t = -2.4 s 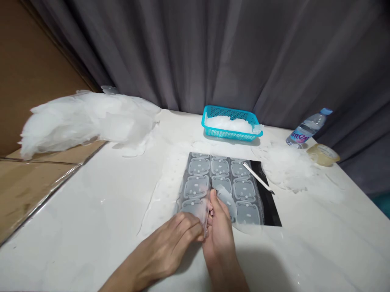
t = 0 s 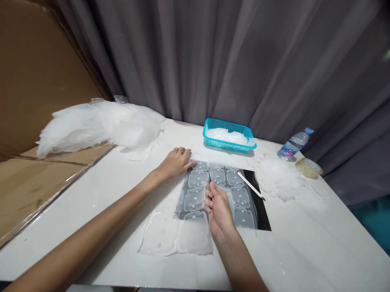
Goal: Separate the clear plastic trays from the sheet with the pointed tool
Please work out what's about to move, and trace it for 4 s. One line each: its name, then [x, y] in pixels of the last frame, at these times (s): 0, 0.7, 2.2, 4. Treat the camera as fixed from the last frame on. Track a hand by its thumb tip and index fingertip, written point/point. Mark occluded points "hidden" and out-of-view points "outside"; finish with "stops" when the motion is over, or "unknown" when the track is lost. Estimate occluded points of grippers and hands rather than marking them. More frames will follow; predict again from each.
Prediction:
translucent sheet of plastic trays: [230, 199] [228, 191] [233, 198] [231, 192]
pink-handled thread snips: hidden [206, 180] [205, 174] [202, 167]
left hand: [197, 162]/[192, 155] [202, 159]/[199, 164] [201, 172]/[196, 169] [198, 163]/[193, 170]

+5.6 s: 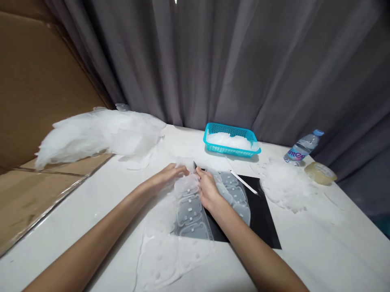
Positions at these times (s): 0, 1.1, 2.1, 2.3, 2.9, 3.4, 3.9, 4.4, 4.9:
translucent sheet of plastic trays: [232, 199] [232, 196] [225, 207] [225, 207] [230, 208] [226, 205] [220, 208] [222, 212] [222, 212]
translucent plastic sheet section: [175, 230] [175, 229] [130, 187] [120, 179] stops
pink-handled thread snips: [196, 169] [193, 163] [249, 171] [255, 168] [253, 168] [248, 162] [251, 163] stops
white pointed craft knife: [244, 182] [244, 182] [244, 182] [244, 182] [244, 182] [244, 182] [254, 183] [269, 175] [263, 185]
right hand: [193, 162]/[192, 173] [190, 156]/[194, 168] [246, 173]/[240, 177] [253, 173]/[249, 170] [251, 170]/[248, 165] [244, 168]/[242, 164] [253, 194]/[257, 198] [249, 179]/[243, 182] [240, 189]/[237, 189]

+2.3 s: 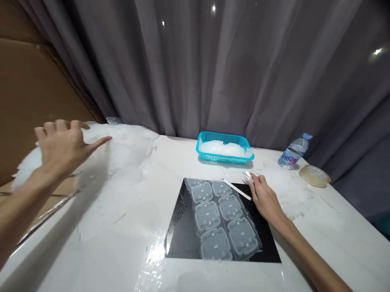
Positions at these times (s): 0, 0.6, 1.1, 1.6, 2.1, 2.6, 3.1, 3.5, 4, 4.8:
pink-handled thread snips: [249, 178] [248, 177] [242, 172] stops
white pointed craft knife: [237, 190] [237, 190] [237, 190] [245, 198] [257, 189] [254, 201] [251, 201] [250, 209] [249, 214] [253, 175]
left hand: [112, 132]/[86, 129] [235, 239]/[232, 204] [232, 267]/[234, 218] outside/[232, 245] [227, 214]/[223, 197] [228, 205]/[225, 189] [229, 206]/[227, 189] [228, 207]/[225, 189] [228, 207]/[225, 189] [227, 206]/[216, 179]
right hand: [249, 183]/[245, 179] [247, 178]/[244, 174] [240, 177]/[238, 173] [250, 205]/[255, 209] [243, 190]/[239, 193] [236, 201]/[233, 201] [234, 202]/[231, 203] [236, 206]/[231, 209] [234, 207]/[229, 209] [240, 167]/[234, 169]

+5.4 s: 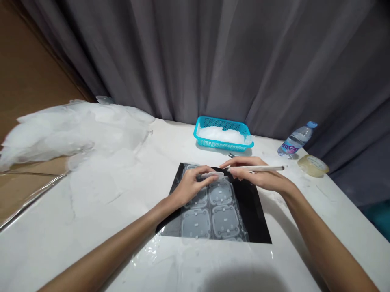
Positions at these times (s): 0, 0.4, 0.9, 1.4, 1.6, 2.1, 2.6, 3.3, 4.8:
white pointed craft knife: [256, 169] [247, 182] [249, 182] [246, 184] [247, 186] [245, 184] [245, 192] [250, 183] [241, 178]
left hand: [218, 176]/[217, 177] [220, 174]/[218, 174] [221, 176]/[220, 177] [219, 171]/[217, 176] [219, 171]/[218, 175] [220, 172]/[218, 177] [220, 172]/[218, 178] [220, 173]/[217, 179] [201, 182]/[207, 183]
right hand: [230, 171]/[222, 171] [224, 176]/[226, 179] [225, 179]/[225, 182] [223, 178]/[225, 179] [225, 174]/[227, 179] [222, 180]/[224, 178] [221, 181]/[224, 180] [227, 176]/[229, 183] [226, 181]/[227, 178]

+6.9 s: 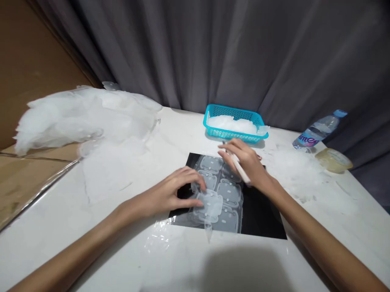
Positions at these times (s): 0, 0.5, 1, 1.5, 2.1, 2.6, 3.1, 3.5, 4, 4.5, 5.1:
translucent sheet of plastic trays: [218, 193] [213, 185] [212, 188] [213, 189] [211, 188] [212, 187] [211, 188] [212, 188] [208, 194] [210, 188] [212, 187]
white pointed craft knife: [238, 166] [241, 231] [232, 235] [225, 263] [227, 251] [224, 257] [220, 251] [227, 263] [236, 216] [230, 230] [217, 242]
small clear plastic tray: hidden hidden hidden hidden hidden hidden hidden hidden [204, 190] [199, 200] [198, 203]
left hand: [202, 204]/[203, 196] [196, 216]/[206, 190] [198, 222]/[207, 187] [198, 221]/[210, 185] [191, 213]/[182, 225] [195, 214]/[182, 205] [194, 209]/[188, 210] [198, 223]/[189, 211] [196, 222]/[192, 214] [189, 201]/[192, 217] [194, 197]/[191, 207]
right hand: [221, 154]/[217, 153] [209, 224]/[208, 223] [205, 224]/[203, 224] [206, 231]/[202, 229] [208, 222]/[202, 207] [204, 230]/[197, 214] [204, 225]/[198, 217] [204, 223]/[199, 217] [223, 187]/[218, 184] [207, 214]/[207, 202] [202, 209]/[201, 212]

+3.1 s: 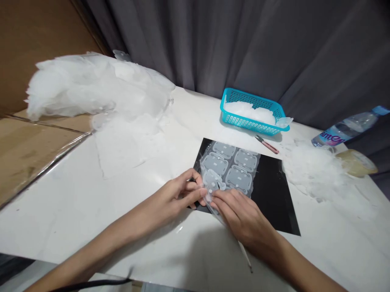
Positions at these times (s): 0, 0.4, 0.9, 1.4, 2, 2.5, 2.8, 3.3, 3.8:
white pointed craft knife: [235, 236] [242, 248] [254, 204] [249, 217] [232, 227] [296, 171] [261, 210] [268, 216] [275, 208]
small clear plastic tray: hidden hidden [220, 174] [215, 184] [214, 186] [278, 153] [229, 179] [236, 183] [235, 185]
left hand: [210, 191]/[202, 193] [215, 206]/[203, 194] [211, 205]/[204, 197] [206, 184]/[206, 200] [212, 180]/[205, 190] [194, 177]/[180, 184] [228, 171]/[218, 169] [236, 187]/[235, 169] [238, 182]/[235, 178]
right hand: [218, 209]/[212, 201] [218, 207]/[212, 200] [241, 173]/[236, 170] [224, 199]/[225, 186] [217, 192]/[216, 196] [277, 150]/[277, 156] [246, 179]/[243, 177] [240, 192]/[240, 185] [242, 183]/[238, 180]

